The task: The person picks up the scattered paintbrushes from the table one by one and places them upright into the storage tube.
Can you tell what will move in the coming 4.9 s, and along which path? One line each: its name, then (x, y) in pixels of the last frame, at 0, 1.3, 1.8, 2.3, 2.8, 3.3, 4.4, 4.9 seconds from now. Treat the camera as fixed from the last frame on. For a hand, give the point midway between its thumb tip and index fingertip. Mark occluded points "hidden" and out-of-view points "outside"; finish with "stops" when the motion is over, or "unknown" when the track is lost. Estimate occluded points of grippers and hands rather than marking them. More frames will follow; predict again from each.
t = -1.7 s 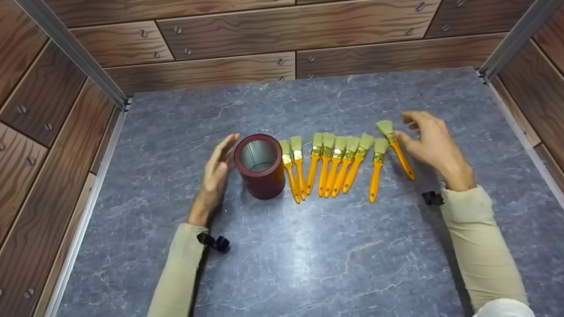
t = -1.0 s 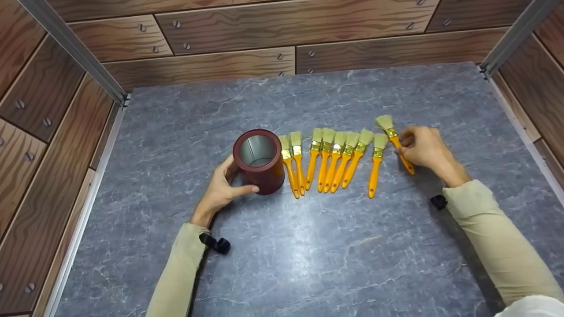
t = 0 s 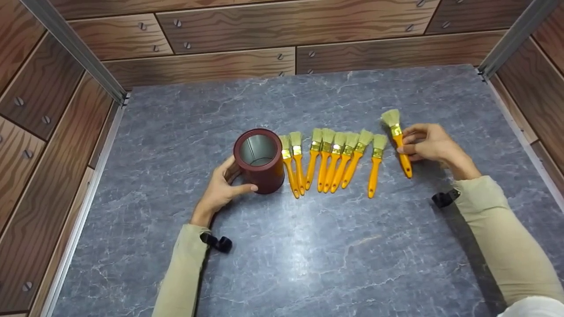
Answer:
orange-handled paintbrush: (400, 144) (305, 101) (274, 109) (259, 123) (255, 151) stops
right hand: (402, 147) (312, 114) (283, 120) (269, 133) (270, 134) (302, 134) (369, 161) (377, 176)

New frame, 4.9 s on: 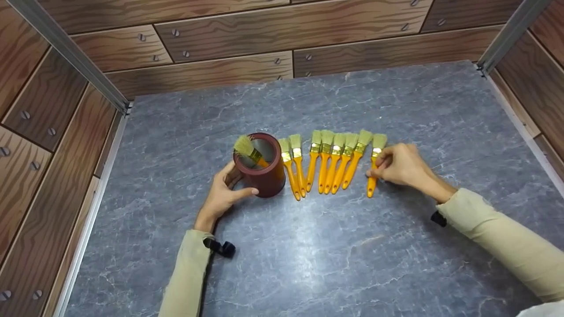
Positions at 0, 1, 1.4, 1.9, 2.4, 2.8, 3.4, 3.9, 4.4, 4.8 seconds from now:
orange-handled paintbrush: (375, 165) (378, 159) (372, 138) (339, 118) (293, 110) (267, 117) (246, 139) (252, 158) stops
right hand: (378, 176) (383, 168) (376, 151) (344, 138) (300, 130) (276, 134) (258, 144) (270, 145) (296, 146) (333, 148)

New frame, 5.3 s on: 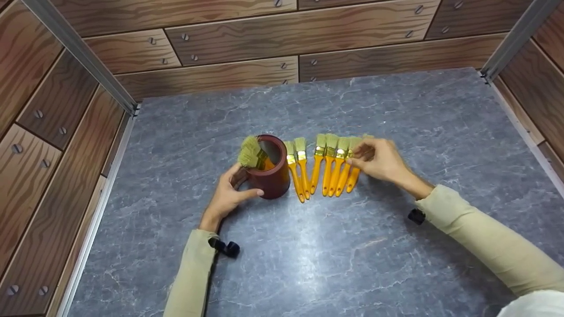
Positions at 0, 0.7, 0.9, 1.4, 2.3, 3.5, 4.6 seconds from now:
orange-handled paintbrush: (356, 171) (361, 163) (363, 163) (363, 162) (361, 141) (281, 116) (271, 152)
right hand: (357, 162) (364, 171) (367, 171) (369, 170) (365, 152) (287, 131) (283, 130)

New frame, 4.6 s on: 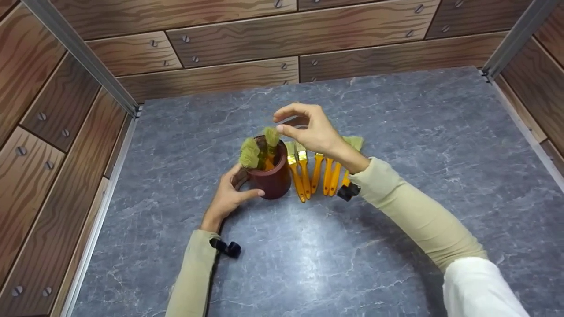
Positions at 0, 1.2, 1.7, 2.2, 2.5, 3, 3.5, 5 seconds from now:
orange-handled paintbrush: (355, 149) (355, 149) (349, 169) (352, 167) (354, 167) (356, 154) (340, 126) (255, 114)
right hand: (283, 130) (345, 167) (353, 176) (359, 177) (360, 176) (360, 165) (343, 146) (263, 126)

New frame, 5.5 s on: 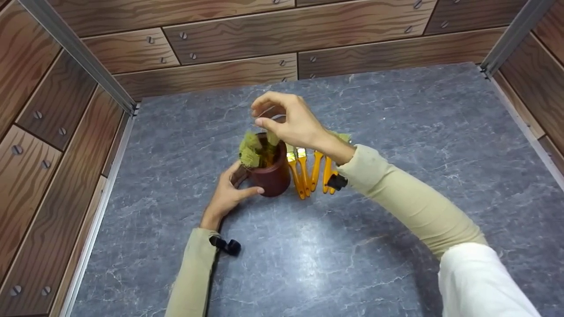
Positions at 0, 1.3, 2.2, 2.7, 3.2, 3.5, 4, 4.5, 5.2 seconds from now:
orange-handled paintbrush: (342, 141) (342, 141) (341, 164) (345, 164) (347, 162) (349, 150) (337, 127) (310, 114) (269, 119)
right hand: (263, 123) (332, 147) (346, 173) (351, 173) (354, 169) (355, 160) (342, 142) (317, 133) (279, 134)

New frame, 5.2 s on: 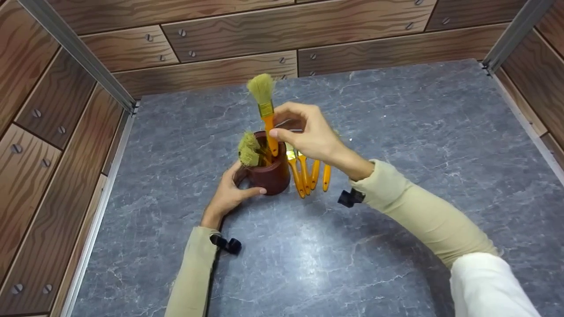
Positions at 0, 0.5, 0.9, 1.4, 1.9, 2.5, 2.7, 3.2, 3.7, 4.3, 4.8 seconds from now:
orange-handled paintbrush: (268, 117) (263, 159) stops
orange-handled paintbrush: (327, 173) (327, 173) (327, 173) (327, 173) (327, 173) (328, 160) (328, 161) (329, 159) (332, 146) (322, 120) (282, 112)
right hand: (278, 132) (273, 130) (287, 134) (311, 151) (329, 166) (332, 169) (333, 169) (334, 168) (332, 157) (311, 136) (281, 127)

